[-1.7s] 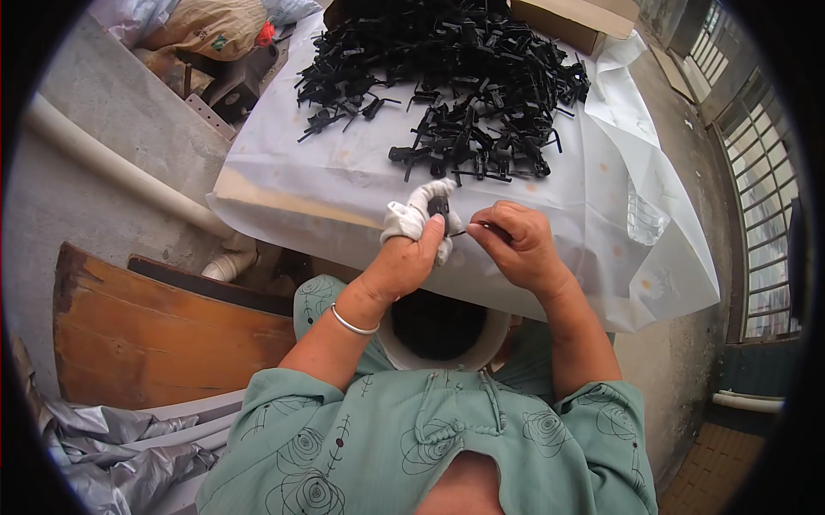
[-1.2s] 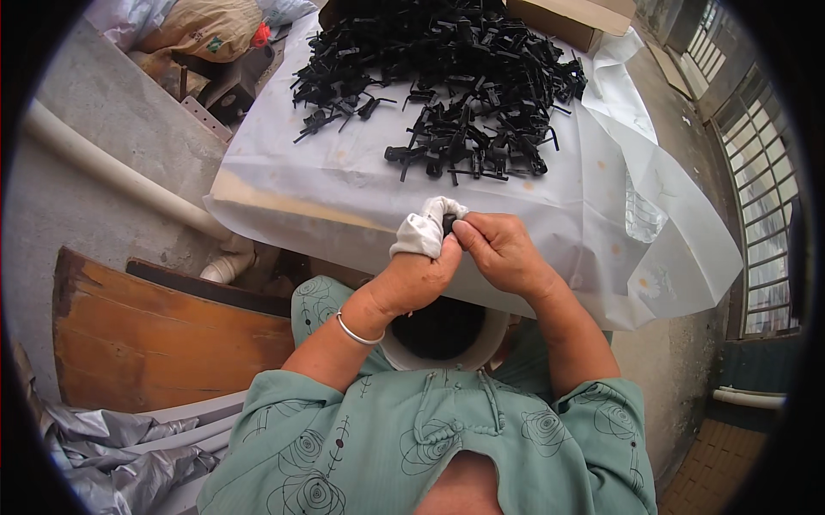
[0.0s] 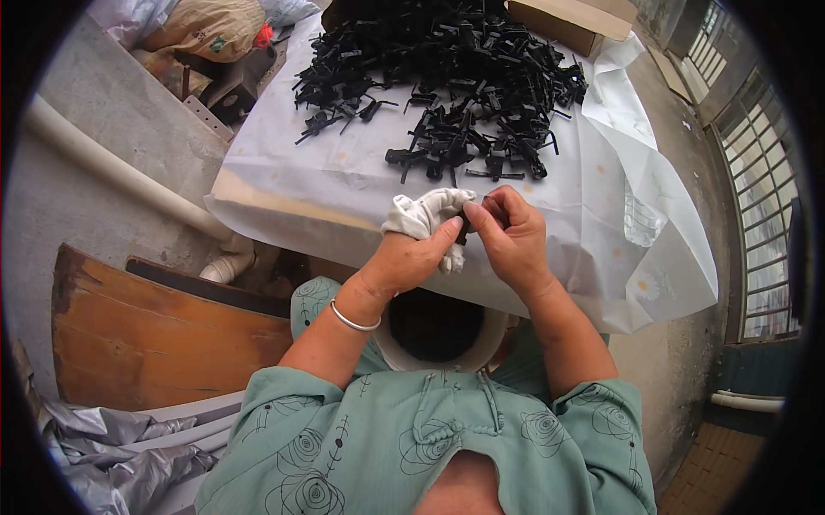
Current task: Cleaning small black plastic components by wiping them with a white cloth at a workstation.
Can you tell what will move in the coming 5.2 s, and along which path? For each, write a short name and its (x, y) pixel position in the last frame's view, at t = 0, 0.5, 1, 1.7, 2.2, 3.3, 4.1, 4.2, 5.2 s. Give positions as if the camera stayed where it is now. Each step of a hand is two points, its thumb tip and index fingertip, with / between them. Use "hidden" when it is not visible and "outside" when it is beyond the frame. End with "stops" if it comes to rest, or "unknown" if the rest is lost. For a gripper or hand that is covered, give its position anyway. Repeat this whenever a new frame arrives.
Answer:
white cloth: (420, 216) (419, 228) (405, 215) (409, 234) (411, 251) (403, 227) (402, 244) (402, 244) (385, 237)
black plastic component: (464, 221) (452, 220) (431, 208) (439, 228) hidden hidden hidden hidden hidden
black plastic component: (495, 166) (495, 166) (495, 166) (495, 166) (488, 199) (440, 220) (437, 230) (436, 232) (411, 235)
left hand: (460, 221)/(469, 199) (454, 228)/(455, 201) (434, 211)/(439, 189) (444, 241)/(449, 217) (443, 259)/(453, 250) (445, 230)/(440, 207) (439, 243)/(439, 215) (439, 242)/(439, 213) (414, 243)/(423, 214)
right hand: (469, 207)/(484, 216) (458, 213)/(457, 235) (464, 229)/(466, 224) (444, 228)/(456, 244) (482, 184)/(488, 183) (451, 222)/(457, 239) (446, 231)/(443, 256) (445, 232)/(441, 256) (437, 246)/(436, 233)

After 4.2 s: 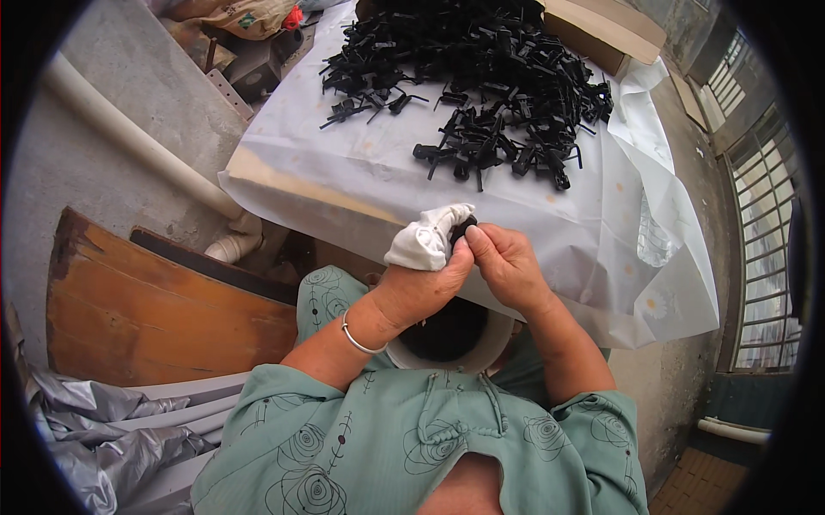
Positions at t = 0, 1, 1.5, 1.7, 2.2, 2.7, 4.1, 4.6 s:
white cloth: (425, 238) (409, 230) (416, 235) (414, 239) (418, 253) (437, 262) (404, 218) (413, 223)
black plastic component: (463, 229) (437, 230) (444, 231) (441, 229) hidden hidden hidden hidden
black plastic component: hidden hidden hidden hidden (494, 164) (475, 242) (439, 214) (441, 224)
left hand: (462, 241)/(464, 212) (438, 238)/(448, 211) (447, 244)/(459, 221) (443, 243)/(450, 223) (451, 267)/(463, 252) (455, 230)/(478, 232) (449, 226)/(444, 201) (441, 233)/(459, 210)
right hand: (470, 231)/(462, 254) (459, 244)/(459, 231) (452, 237)/(460, 249) (446, 234)/(451, 250) (486, 170)/(501, 160) (484, 246)/(476, 223) (469, 242)/(465, 242) (475, 255)/(464, 245)

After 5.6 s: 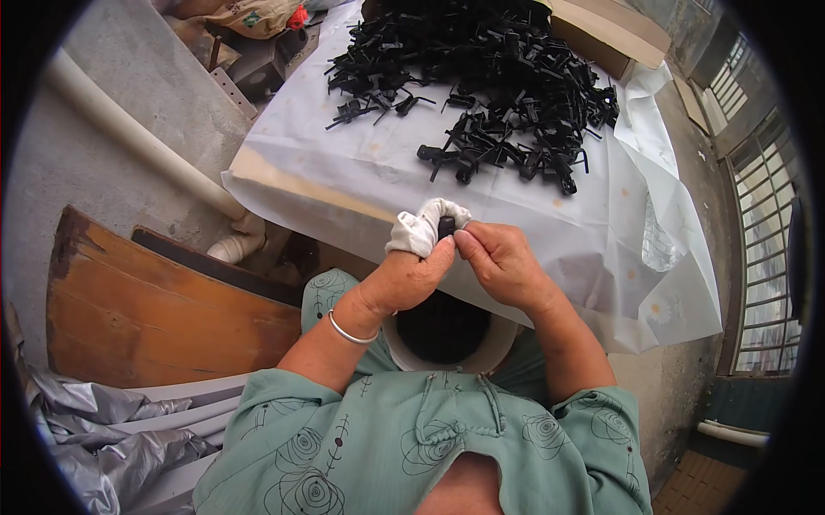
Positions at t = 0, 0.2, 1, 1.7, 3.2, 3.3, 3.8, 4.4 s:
white cloth: (420, 228) (419, 224) (427, 238) (434, 215) (431, 224) (435, 232) (427, 229) (397, 159)
black plastic component: hidden hidden (489, 156) (479, 222) (460, 222) (464, 224) (454, 230) hidden
left hand: (453, 239)/(465, 215) (454, 242)/(467, 219) (458, 252)/(472, 227) (475, 227)/(484, 206) (464, 235)/(473, 211) (465, 237)/(474, 216) (458, 244)/(474, 224) (420, 157)/(433, 133)
right hand: (459, 236)/(468, 245) (461, 236)/(466, 253) (480, 158)/(495, 167) (486, 221)/(500, 227) (476, 229)/(479, 240) (471, 232)/(476, 248) (493, 220)/(494, 246) (491, 214)/(498, 226)

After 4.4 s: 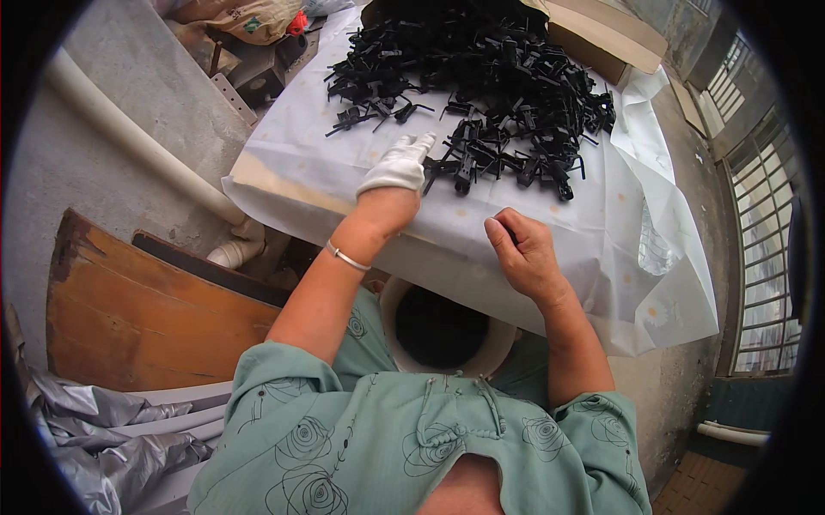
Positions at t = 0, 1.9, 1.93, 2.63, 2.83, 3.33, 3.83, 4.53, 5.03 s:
white cloth: (397, 167) (430, 227) (431, 230) (435, 228) (443, 231) (441, 244) (443, 184) (437, 192) (443, 213)
left hand: (420, 165)/(432, 141) (476, 240)/(481, 213) (477, 242)/(481, 215) (466, 242)/(480, 215) (476, 247)/(491, 224) (470, 254)/(476, 232) (463, 189)/(477, 165) (478, 205)/(481, 175) (488, 227)/(486, 197)
right hand: (490, 222)/(496, 233) (480, 232)/(482, 242) (480, 232)/(482, 243) (488, 240)/(491, 233) (485, 228)/(490, 232) (472, 241)/(473, 255) (501, 223)/(512, 238) (507, 206)/(509, 212) (492, 228)/(515, 230)

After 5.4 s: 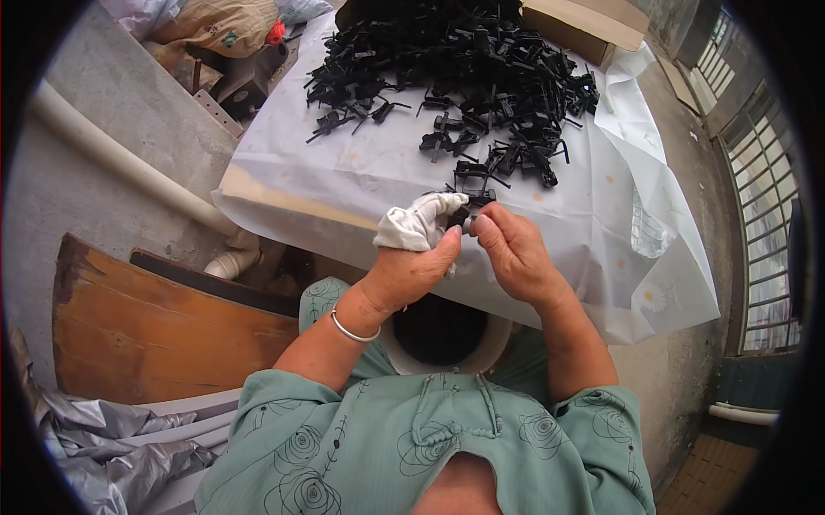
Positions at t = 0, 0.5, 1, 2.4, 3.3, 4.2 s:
white cloth: (414, 224) (411, 240) (412, 225) (416, 244) (409, 227) (415, 232)
black plastic component: (458, 219) (450, 227) (441, 222) (445, 241) hidden hidden
black plastic component: hidden (436, 198) (436, 198) (436, 198) (457, 223) (458, 228)
left hand: (458, 233)/(461, 206) (450, 236)/(452, 206) (444, 228)/(452, 202) (449, 254)/(459, 230) (437, 222)/(454, 199) (460, 243)/(461, 219)
right hand: (471, 220)/(483, 235) (454, 226)/(452, 246) (466, 244)/(470, 239) (456, 247)/(462, 261) (484, 208)/(487, 216) (476, 228)/(481, 241)

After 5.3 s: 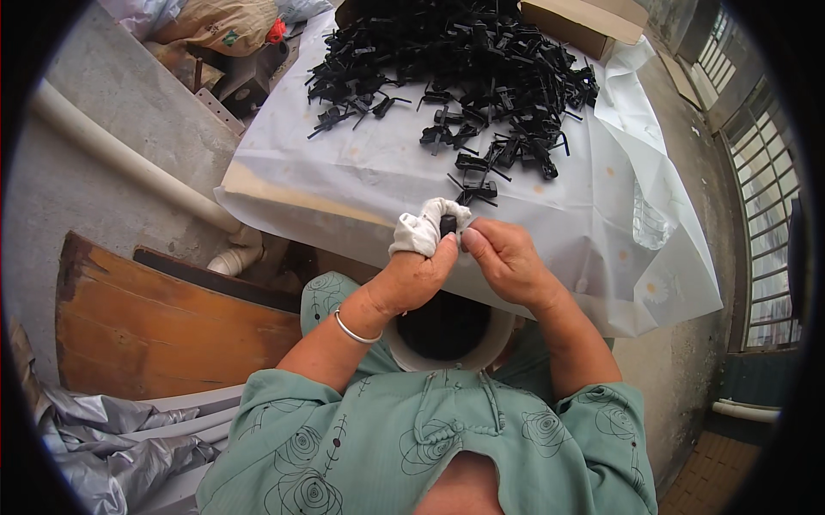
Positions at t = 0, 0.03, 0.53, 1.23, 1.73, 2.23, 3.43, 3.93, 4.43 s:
white cloth: (423, 228) (424, 232) (412, 246) (426, 226) (419, 223) (406, 215) (398, 212) (411, 202) (422, 217)
black plastic component: (472, 162) (472, 162) (472, 162) (459, 232) (463, 219) (437, 211) hidden hidden hidden
black plastic component: (481, 192) (481, 192) (481, 192) (481, 192) (481, 192) (481, 192) (481, 192) (461, 212) (478, 220)
left hand: (456, 241)/(465, 217) (456, 241)/(465, 217) (455, 258)/(459, 232) (451, 216)/(464, 213) (463, 232)/(466, 211) (452, 220)/(445, 191) (448, 220)/(435, 189) (449, 190)/(449, 196) (466, 229)/(470, 210)
right hand: (464, 237)/(473, 243) (463, 237)/(472, 245) (495, 193)/(499, 196) (480, 232)/(468, 212) (472, 220)/(481, 232) (470, 230)/(472, 236) (476, 231)/(489, 245) (465, 229)/(474, 221) (457, 246)/(449, 245)

